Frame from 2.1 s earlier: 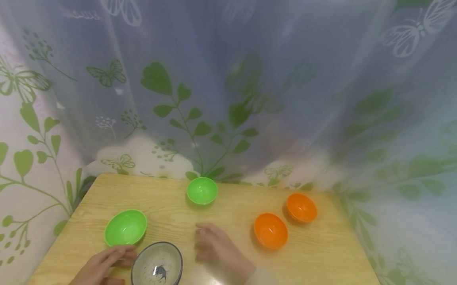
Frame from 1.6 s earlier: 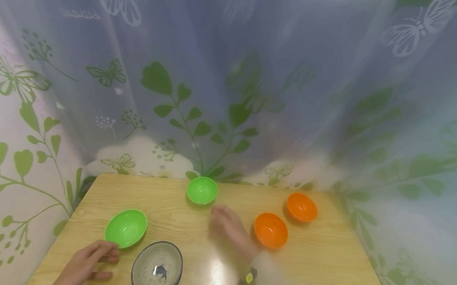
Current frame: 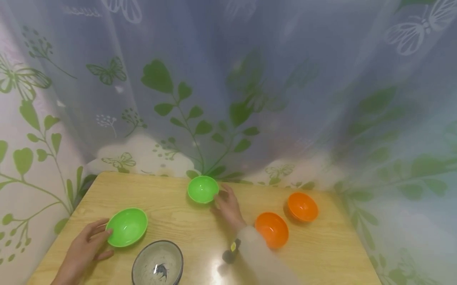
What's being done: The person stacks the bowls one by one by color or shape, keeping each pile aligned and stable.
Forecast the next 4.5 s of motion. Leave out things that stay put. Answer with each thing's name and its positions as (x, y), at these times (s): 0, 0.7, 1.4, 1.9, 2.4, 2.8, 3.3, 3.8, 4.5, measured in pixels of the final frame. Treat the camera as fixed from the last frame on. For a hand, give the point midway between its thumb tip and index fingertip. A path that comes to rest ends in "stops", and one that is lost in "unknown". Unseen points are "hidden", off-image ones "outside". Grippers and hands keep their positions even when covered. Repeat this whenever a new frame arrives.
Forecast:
green plastic bowl: (127, 227) (127, 227) (126, 227) (129, 222) (142, 212) (154, 207) (164, 206) (169, 203) (180, 204)
green plastic bowl: (204, 190) (204, 190) (203, 193) (201, 199) (199, 204) (197, 206) (195, 210) (193, 212) (195, 217)
left hand: (116, 219) (119, 219) (117, 218) (120, 214) (132, 201) (146, 196) (157, 193) (161, 190) (172, 192)
right hand: (220, 187) (216, 186) (216, 188) (215, 194) (213, 197) (212, 199) (209, 201) stops

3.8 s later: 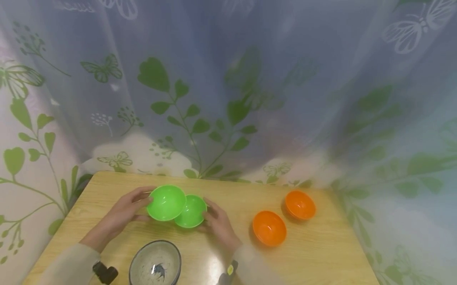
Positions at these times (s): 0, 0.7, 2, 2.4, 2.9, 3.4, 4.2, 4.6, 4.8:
green plastic bowl: (166, 203) (177, 204) (184, 208) stops
green plastic bowl: (191, 211) (193, 216) (186, 226) (186, 227) (186, 228) hidden hidden hidden hidden
left hand: (159, 190) (169, 191) (174, 198) (175, 199) (176, 200) (176, 201) (174, 201) (172, 196) (174, 192)
right hand: (205, 202) (205, 203) (201, 202) (202, 204) (201, 201) (202, 202) (208, 202) (215, 201) (218, 201)

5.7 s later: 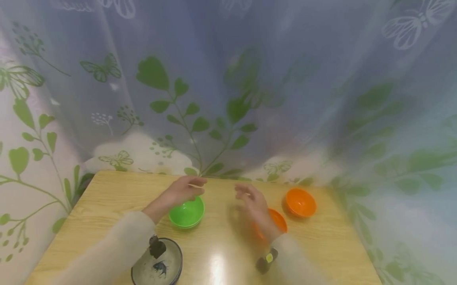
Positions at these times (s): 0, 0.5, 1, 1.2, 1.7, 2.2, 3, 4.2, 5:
left hand: (207, 184) (221, 185) (237, 191) (241, 192) (245, 197) (250, 203) (252, 212) (256, 215) (256, 217)
right hand: (236, 187) (249, 181) (261, 177) (268, 176) (282, 174) (294, 174) (310, 178) (308, 191) (307, 196)

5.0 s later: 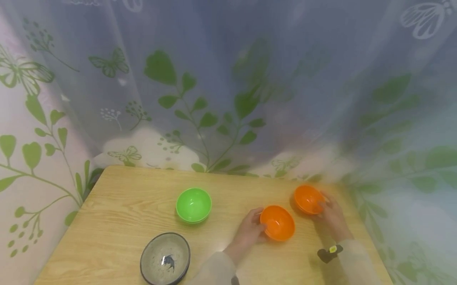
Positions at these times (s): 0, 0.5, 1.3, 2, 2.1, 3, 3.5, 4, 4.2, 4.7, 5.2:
orange plastic bowl: (277, 223) (274, 226) (270, 227) (270, 227) (270, 227) (270, 227) (269, 228) stops
orange plastic bowl: (309, 199) (310, 200) (311, 200) (309, 203) (308, 203) (296, 208) (290, 212) (286, 213) (285, 214) (281, 216) (279, 219)
right hand: (315, 193) (317, 195) (318, 195) (315, 196) (315, 196) (303, 199) (297, 200) (293, 201) (292, 201) (289, 202) (285, 204)

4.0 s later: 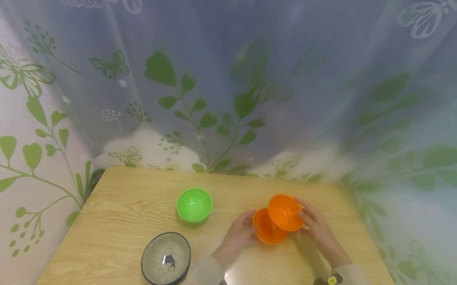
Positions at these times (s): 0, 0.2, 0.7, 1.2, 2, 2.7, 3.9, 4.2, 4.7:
orange plastic bowl: (286, 212) (285, 213) (281, 215) (279, 218) (274, 222) (272, 224) (271, 224) (271, 224) (268, 226)
right hand: (293, 201) (292, 201) (289, 201) (285, 203) (282, 207) (280, 210) (279, 211) (278, 210) (276, 213)

